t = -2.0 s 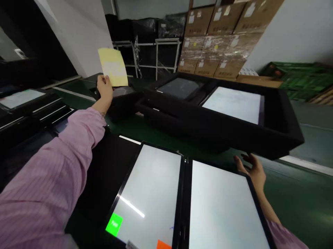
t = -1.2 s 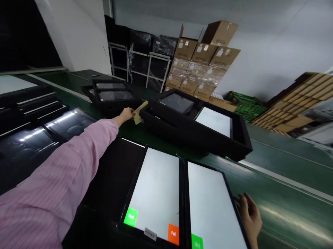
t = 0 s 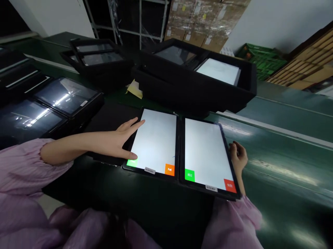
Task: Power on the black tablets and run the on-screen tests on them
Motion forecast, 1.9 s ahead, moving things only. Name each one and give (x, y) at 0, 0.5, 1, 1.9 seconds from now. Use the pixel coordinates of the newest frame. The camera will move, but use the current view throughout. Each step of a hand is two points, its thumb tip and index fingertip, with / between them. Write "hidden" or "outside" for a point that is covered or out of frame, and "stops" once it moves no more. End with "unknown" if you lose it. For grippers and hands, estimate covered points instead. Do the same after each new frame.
left hand: (137, 159)/(142, 119) (139, 137)/(136, 105) (135, 157)/(144, 116) (141, 122)/(142, 103)

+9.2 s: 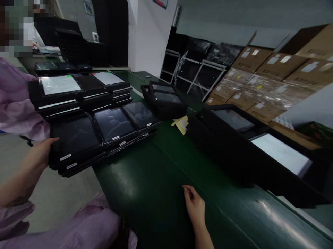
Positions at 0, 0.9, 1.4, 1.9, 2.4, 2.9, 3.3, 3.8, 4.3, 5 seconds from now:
black tray with three tablets: (113, 124) (115, 125) (145, 173) (181, 198) (182, 201) (180, 197) (180, 197) (180, 197) (180, 197) (167, 206)
left hand: (64, 140)/(61, 142) (77, 164)/(83, 166) (84, 170)/(90, 162) (144, 159)/(148, 149) (179, 162)/(180, 158) (180, 160)/(180, 157) (183, 160)/(184, 158) (187, 159)/(183, 160) (188, 157)/(184, 162) unknown
right hand: (185, 188)/(182, 189) (158, 113)/(159, 113) (213, 226)/(219, 208) outside (248, 242)/(255, 246) (251, 243)/(259, 245) (250, 241)/(260, 243) (214, 212)/(219, 205) (203, 192)/(210, 190) outside

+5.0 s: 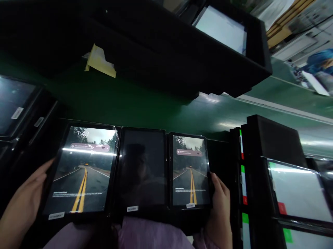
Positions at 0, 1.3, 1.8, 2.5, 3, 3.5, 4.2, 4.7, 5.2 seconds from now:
black tray with three tablets: (143, 169) (149, 149) stops
right hand: (213, 172)/(207, 171) (202, 156)/(198, 150) (191, 164)/(181, 166) (189, 163)/(181, 158) (175, 174)/(166, 173) (202, 188)/(194, 183) (139, 185)/(131, 179) (192, 184)/(180, 180) (194, 186)/(181, 182)

